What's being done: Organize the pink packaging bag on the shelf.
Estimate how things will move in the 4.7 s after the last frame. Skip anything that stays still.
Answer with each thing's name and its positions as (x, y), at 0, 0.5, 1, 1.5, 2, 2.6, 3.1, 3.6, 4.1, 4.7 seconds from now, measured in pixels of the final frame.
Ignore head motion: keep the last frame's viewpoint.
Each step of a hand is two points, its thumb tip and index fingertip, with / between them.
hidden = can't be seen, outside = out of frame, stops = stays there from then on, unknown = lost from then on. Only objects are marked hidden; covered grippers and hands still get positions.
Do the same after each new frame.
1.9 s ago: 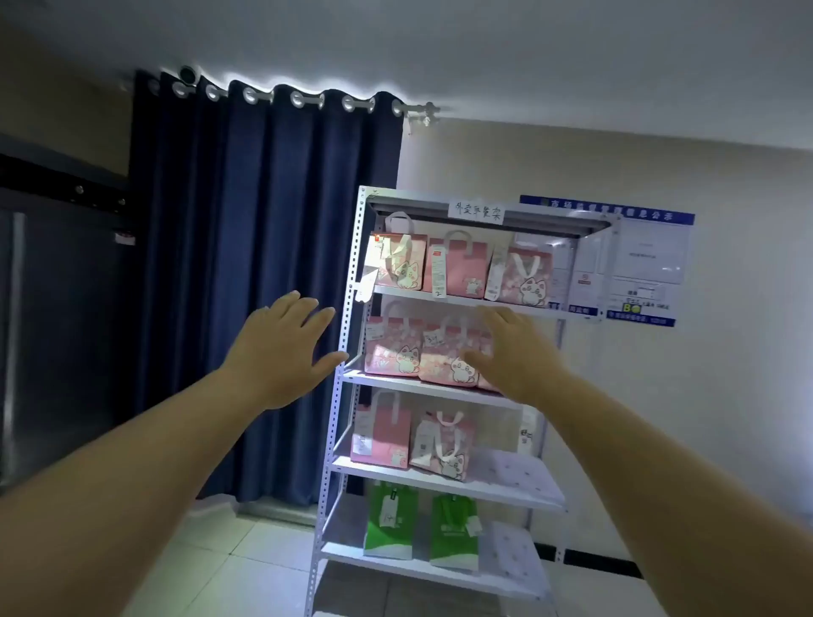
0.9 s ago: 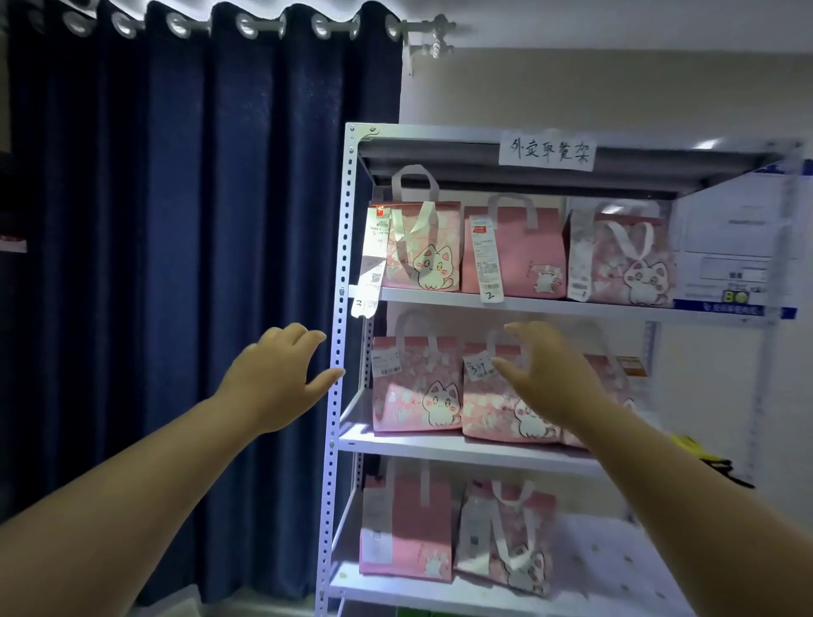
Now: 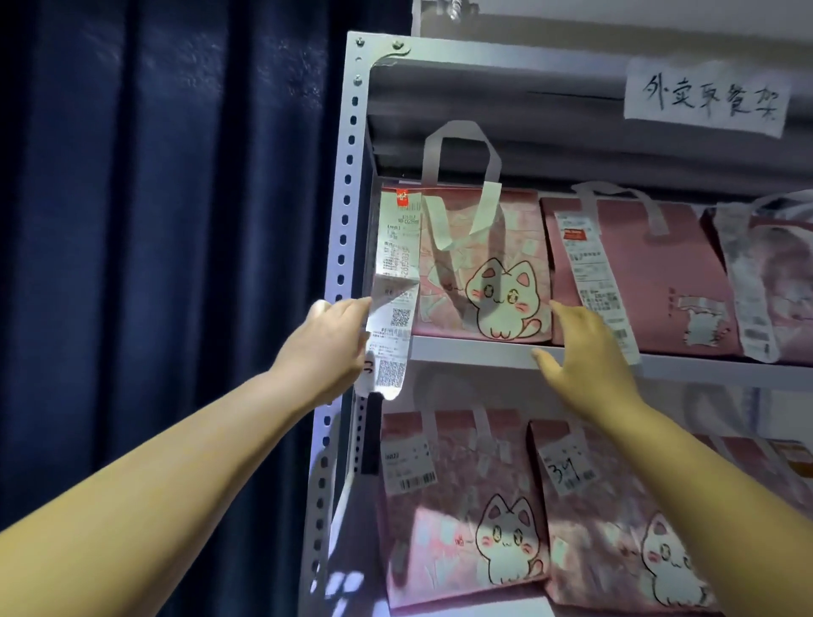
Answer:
pink patterned cat bag with receipt marked 3: (467, 265) (471, 265) (468, 264) (439, 264) stops
pink patterned cat bag with receipt marked 1: (772, 286) (772, 286) (772, 286) (772, 286) (772, 286) (772, 286) (772, 286) (772, 286) (776, 297) (807, 298)
left hand: (363, 326)/(367, 298) (355, 308)/(380, 278) (399, 296)/(402, 278) (529, 323)/(533, 309) (572, 315)/(564, 283) (563, 318)/(556, 289) (673, 317)/(667, 299) (755, 338)/(750, 321) (758, 323)/(747, 302) (776, 342)/(768, 324)
right hand: (535, 348)/(551, 302) (537, 324)/(553, 289) (532, 312)/(553, 287) (640, 313)/(645, 298) (712, 325)/(742, 288) (713, 325)/(729, 294) (789, 332)/(795, 322) outside outside outside

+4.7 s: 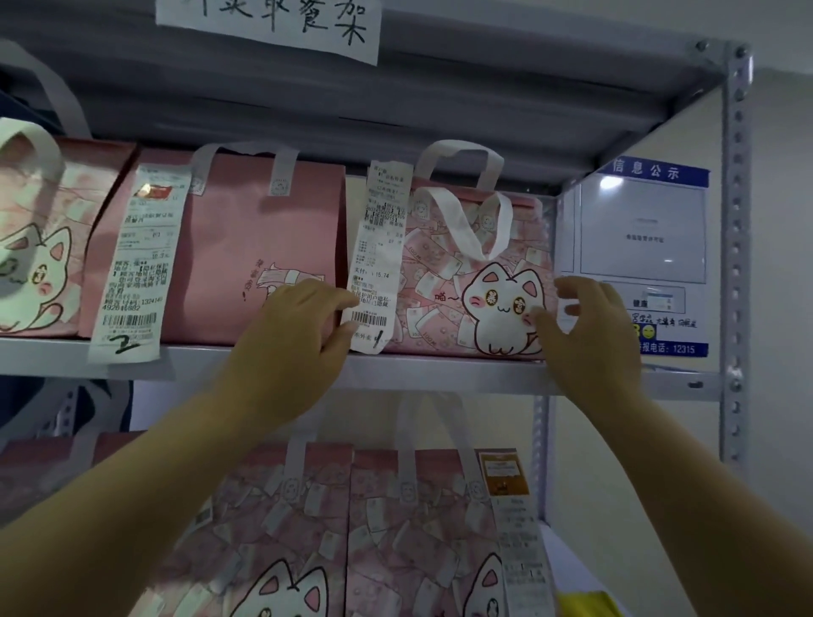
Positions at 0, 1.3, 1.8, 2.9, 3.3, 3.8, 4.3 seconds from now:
pink patterned cat bag with receipt marked 1: (451, 271) (290, 342) stops
pink patterned cat bag with small printed label: (42, 543) (42, 543) (10, 567) outside outside stops
pink patterned cat bag with handwritten label: (254, 534) (254, 534) (254, 534) (254, 534) (254, 534) (238, 564) (239, 561)
left hand: (348, 323)/(351, 300) outside outside outside outside (116, 593)/(116, 555) (109, 583)/(107, 579)
right hand: (533, 305)/(556, 280) outside (59, 523)/(88, 531) (79, 491)/(100, 488) (73, 532)/(103, 508) (285, 570)/(321, 536) (302, 573)/(332, 533)

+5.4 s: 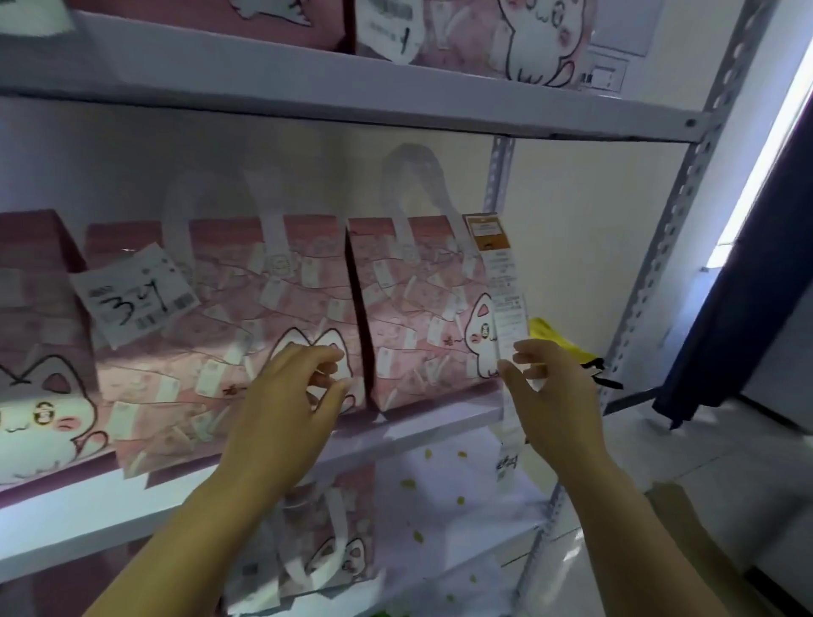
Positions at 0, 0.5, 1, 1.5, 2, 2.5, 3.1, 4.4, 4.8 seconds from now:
pink cat bag with long orange-topped receipt: (429, 312) (438, 304) (448, 302) (503, 315) (696, 424) outside outside outside outside
left hand: (347, 377)/(347, 351) (391, 374)/(371, 350) (398, 371)/(392, 352) (436, 392)/(429, 364) (571, 541)/(571, 500) outside outside outside outside
right hand: (503, 359)/(513, 343) (524, 338)/(530, 312) (527, 332)/(518, 317) (581, 348)/(586, 334) (812, 491)/outside outside outside outside outside

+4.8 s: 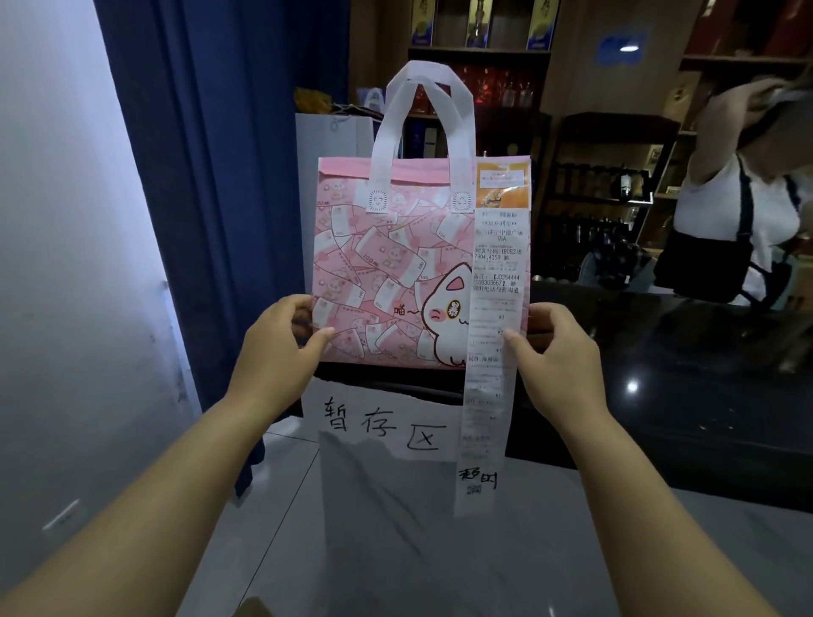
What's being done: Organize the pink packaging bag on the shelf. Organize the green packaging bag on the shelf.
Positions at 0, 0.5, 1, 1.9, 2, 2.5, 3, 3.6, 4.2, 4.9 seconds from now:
left hand: (334, 327)/(319, 298) (249, 423)/(245, 381) unknown
right hand: (505, 328)/(515, 312) (482, 411)/(486, 389) unknown

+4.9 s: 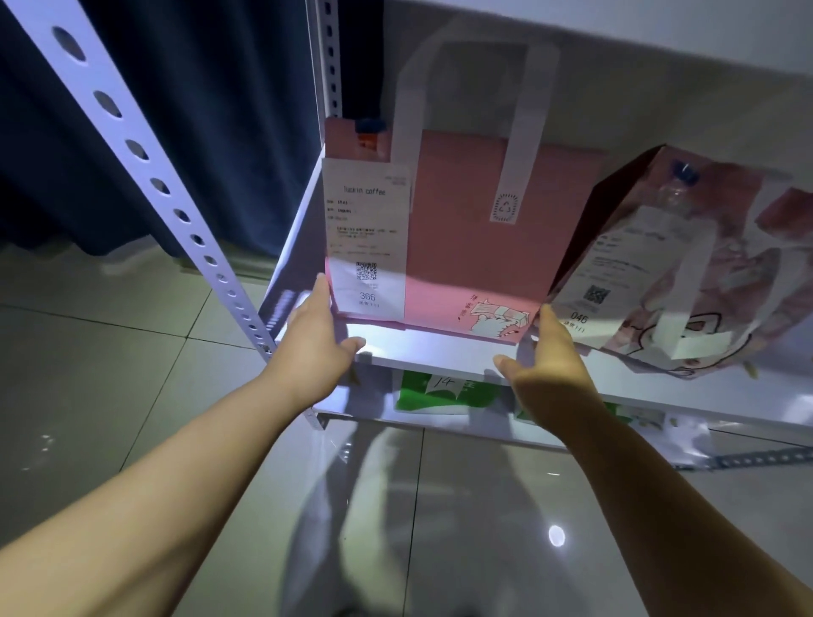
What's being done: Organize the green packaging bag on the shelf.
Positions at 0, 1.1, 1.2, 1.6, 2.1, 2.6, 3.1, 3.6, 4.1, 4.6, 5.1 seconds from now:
plain pink bag with coffee receipt: (445, 235) (407, 235) stops
pink patterned cat bag with coffee receipt: (692, 267) (692, 267) (692, 267) (691, 268) (668, 256) (660, 337) stops
green pizza bag marked 14: (445, 392) (445, 392) (445, 392) (445, 392) (445, 392) (445, 392) (445, 392) (445, 392) (445, 392) (455, 366) (432, 344)
left hand: (359, 336)/(342, 272) (500, 387)/(486, 344) (542, 379)/(528, 329) (594, 331)/(583, 295) (591, 328)/(579, 303) (630, 394)/(602, 351) (486, 446)/(484, 431) (434, 435)/(428, 424) (416, 410)/(392, 387) (421, 413)/(412, 394) (506, 433)/(505, 416)
right hand: (495, 356)/(535, 301) (671, 403)/(687, 369) (697, 401)/(720, 367) (723, 379)/(750, 343) (729, 363)/(749, 322) (757, 409)/(769, 383) (568, 450)/(573, 433) (504, 439)/(509, 429) (477, 425)/(502, 396) (477, 424)/(497, 396) (555, 443)/(565, 435)

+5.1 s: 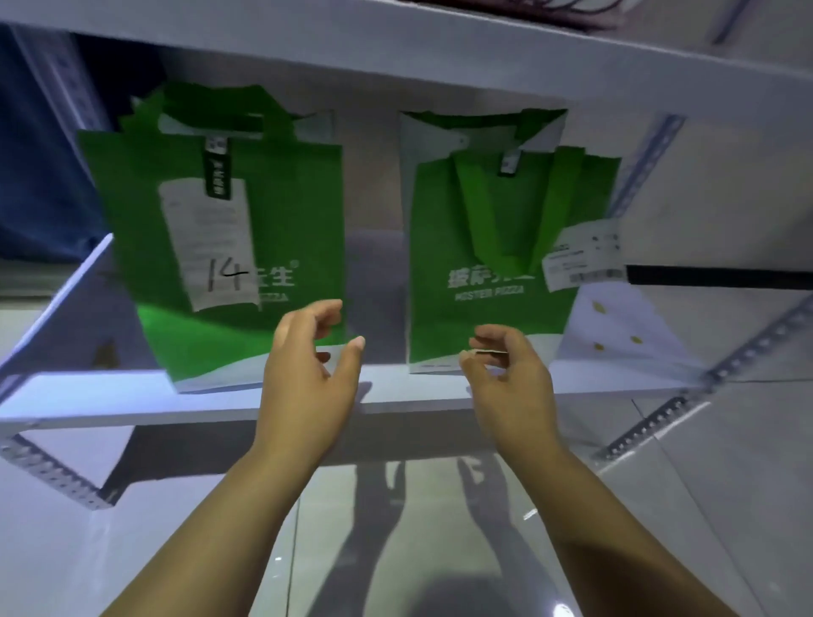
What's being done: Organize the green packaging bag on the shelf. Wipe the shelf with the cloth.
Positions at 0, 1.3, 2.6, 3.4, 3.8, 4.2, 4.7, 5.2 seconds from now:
left hand: (356, 337)/(344, 298) (458, 365)/(445, 331) unknown
right hand: (463, 352)/(474, 329) (572, 355)/(575, 348) unknown

